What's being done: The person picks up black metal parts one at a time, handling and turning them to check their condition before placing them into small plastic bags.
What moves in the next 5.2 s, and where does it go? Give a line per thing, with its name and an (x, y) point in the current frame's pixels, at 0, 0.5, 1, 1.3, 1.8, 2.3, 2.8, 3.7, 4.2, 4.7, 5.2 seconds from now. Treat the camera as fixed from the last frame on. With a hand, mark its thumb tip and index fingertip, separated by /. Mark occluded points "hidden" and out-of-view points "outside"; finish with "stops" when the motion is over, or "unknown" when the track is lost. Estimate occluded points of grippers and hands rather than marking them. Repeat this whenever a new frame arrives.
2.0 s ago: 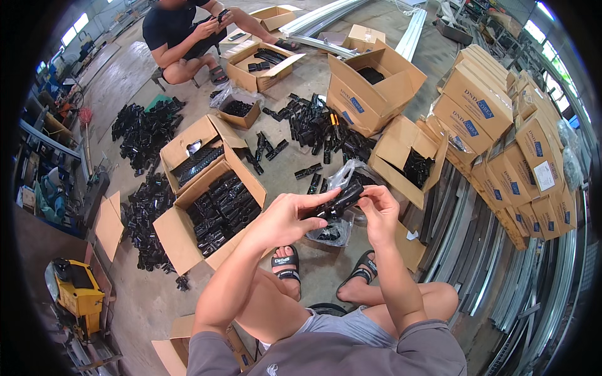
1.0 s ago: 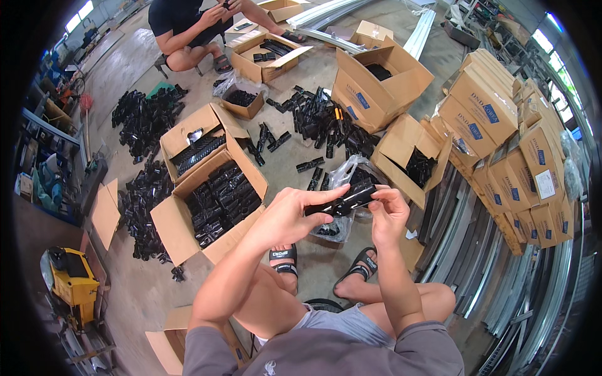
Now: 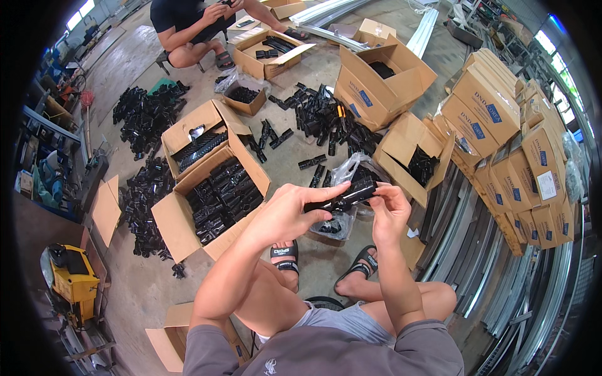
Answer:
black metal pipe joint: (342, 198) (342, 199) (346, 199) (339, 184) (323, 166) (323, 165) (323, 161) (326, 167) (333, 171) stops
left hand: (324, 218)/(347, 182) (325, 218)/(352, 182) (331, 223)/(349, 182) (334, 210)/(338, 169) (322, 192)/(315, 153) (321, 188)/(315, 152) (323, 186)/(315, 149) (324, 192)/(318, 152) (329, 201)/(327, 155) (326, 201)/(324, 155) (333, 203)/(330, 157)
right hand: (368, 197)/(375, 191) (368, 195)/(374, 186) (368, 180)/(365, 171) (366, 163)/(357, 162) (328, 226)/(328, 223) (328, 226)/(327, 226) (327, 225)/(327, 223) (354, 181)/(351, 177) (351, 171)/(353, 161) (347, 169)/(349, 163) (350, 168)/(349, 169)

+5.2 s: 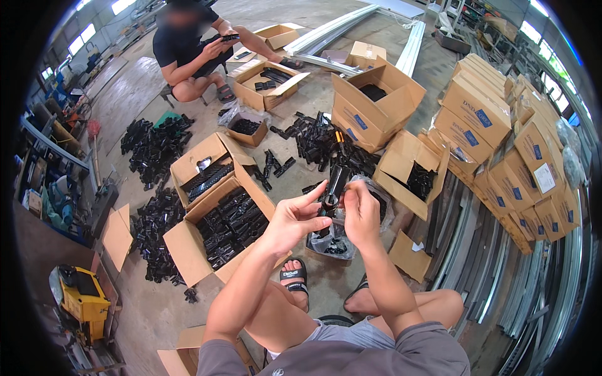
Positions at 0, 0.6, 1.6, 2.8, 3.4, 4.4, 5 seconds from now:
black metal pipe joint: (311, 188) (311, 188) (311, 188) (311, 188) (319, 191) (321, 194) (353, 206)
left hand: (330, 223)/(326, 181) (328, 223)/(325, 182) (203, 252)/(203, 231) (235, 241)/(222, 231) (240, 248)/(227, 235) (314, 192)/(318, 195) (336, 194)/(335, 196)
right hand: (344, 189)/(345, 191) (342, 194)/(344, 193) (370, 224)/(365, 236) (339, 212)/(341, 218) (316, 212)/(330, 206) (323, 208)/(329, 201) (355, 212)/(363, 198)

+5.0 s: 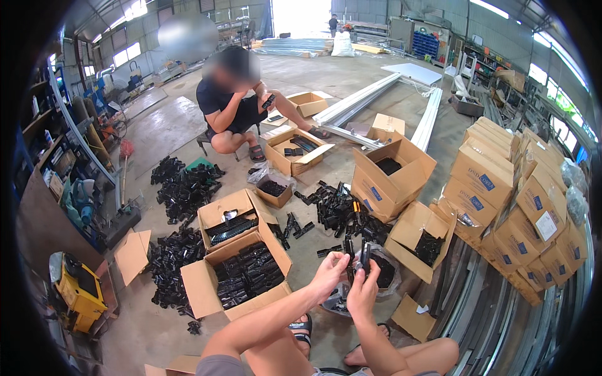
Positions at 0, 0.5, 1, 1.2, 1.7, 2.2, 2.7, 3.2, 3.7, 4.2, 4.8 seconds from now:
black metal pipe joint: (357, 259) (362, 267) (359, 275) (357, 278) (356, 282) (356, 281) (351, 282) (328, 278) (342, 270) (334, 267) (335, 276)
left hand: (347, 255)/(347, 257) (362, 272)/(365, 263) (362, 280)/(365, 270) (359, 287)/(360, 273) (358, 293)/(350, 271) (347, 302)/(348, 291) (342, 302)/(339, 288) (314, 290)/(315, 280) (322, 283)/(327, 270) (316, 278)/(319, 264) (321, 283)/(326, 272)
right hand: (362, 270)/(370, 259) (361, 276)/(368, 262) (364, 276)/(373, 259) (361, 277)/(365, 263) (359, 280)/(360, 270) (364, 276)/(363, 268) (365, 274)/(359, 267) (374, 277)/(376, 275) (376, 280)/(378, 277) (359, 259)/(359, 254) (343, 274)/(342, 271)

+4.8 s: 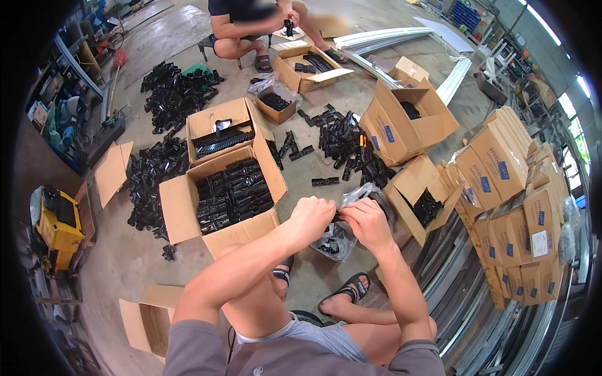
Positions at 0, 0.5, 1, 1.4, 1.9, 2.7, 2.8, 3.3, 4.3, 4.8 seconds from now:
black metal pipe joint: (336, 216) (337, 213) (331, 195) (337, 194) (339, 193) (352, 191) (353, 192) (356, 191) (361, 202) (359, 212)
left hand: (318, 220)/(325, 209) (319, 218)/(332, 203) (322, 215)/(345, 178) (326, 215)/(346, 174) (328, 214)/(347, 173) (345, 216)/(351, 168) (345, 218)/(350, 169) (347, 219)/(355, 170) (354, 227)/(369, 179) (330, 217)/(371, 204)
right hand: (346, 216)/(346, 212) (348, 214)/(349, 211) (332, 240)/(331, 239) (326, 244)/(326, 244) (327, 241)/(329, 239) (367, 195)/(372, 187) (367, 195)/(372, 187) (370, 192)/(371, 187) (382, 197)/(371, 209) (386, 200)/(370, 201)

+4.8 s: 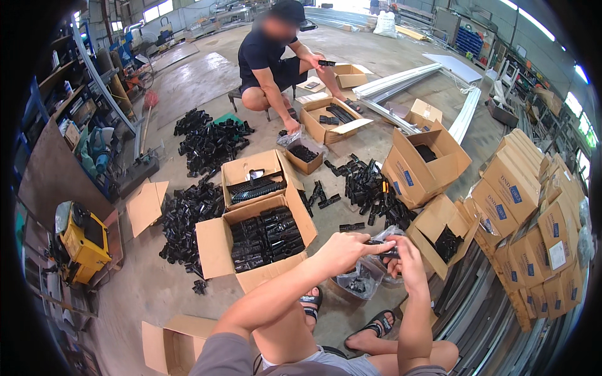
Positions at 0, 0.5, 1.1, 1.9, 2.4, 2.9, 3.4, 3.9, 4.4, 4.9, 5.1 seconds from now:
black metal pipe joint: (382, 249) (384, 236) (369, 242) (375, 263) (376, 261) (365, 245) (358, 241) (358, 242) (361, 246) (365, 255) (364, 255)
left hand: (357, 255)/(392, 241) (375, 239)/(371, 223) (374, 244)/(378, 233) (375, 273)/(377, 256) (364, 278)/(376, 251) (347, 256)/(373, 234) (340, 250)/(364, 232) (339, 250)/(365, 233) (340, 253)/(365, 234) (346, 260)/(372, 233) (346, 259)/(372, 233)
right hand: (406, 237)/(391, 240) (396, 249)/(393, 242) (390, 249)/(395, 235) (385, 259)/(386, 249) (389, 254)/(388, 246) (401, 254)/(401, 254) (384, 267)/(386, 265) (396, 263)/(397, 262) (388, 264)/(388, 253) (374, 254)/(376, 249) (372, 255)/(375, 250)

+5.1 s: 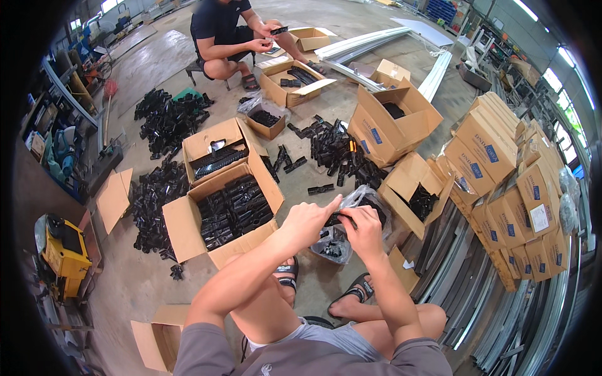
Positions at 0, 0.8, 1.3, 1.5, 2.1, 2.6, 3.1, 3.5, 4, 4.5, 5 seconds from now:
black metal pipe joint: (334, 218) (338, 216) (339, 216) (343, 214) (343, 211) (346, 208) (347, 210) (346, 213) (344, 214) (345, 214) (341, 195)
left hand: (315, 224)/(340, 194) (319, 230)/(346, 203) (324, 232)/(346, 200) (324, 233)/(346, 199) (328, 228)/(345, 191) (330, 224)/(348, 193) (335, 231)/(355, 198) (334, 233)/(350, 197) (337, 235)/(350, 199) (339, 234)/(348, 200) (333, 219)/(336, 183)
right hand: (343, 218)/(345, 213) (355, 211)/(354, 199) (358, 209)/(359, 196) (363, 208)/(363, 198) (366, 204)/(365, 194) (372, 200)/(369, 190) (373, 200)/(370, 191) (368, 196)/(366, 190) (358, 202)/(356, 195) (359, 201)/(357, 194) (371, 194)/(361, 198)

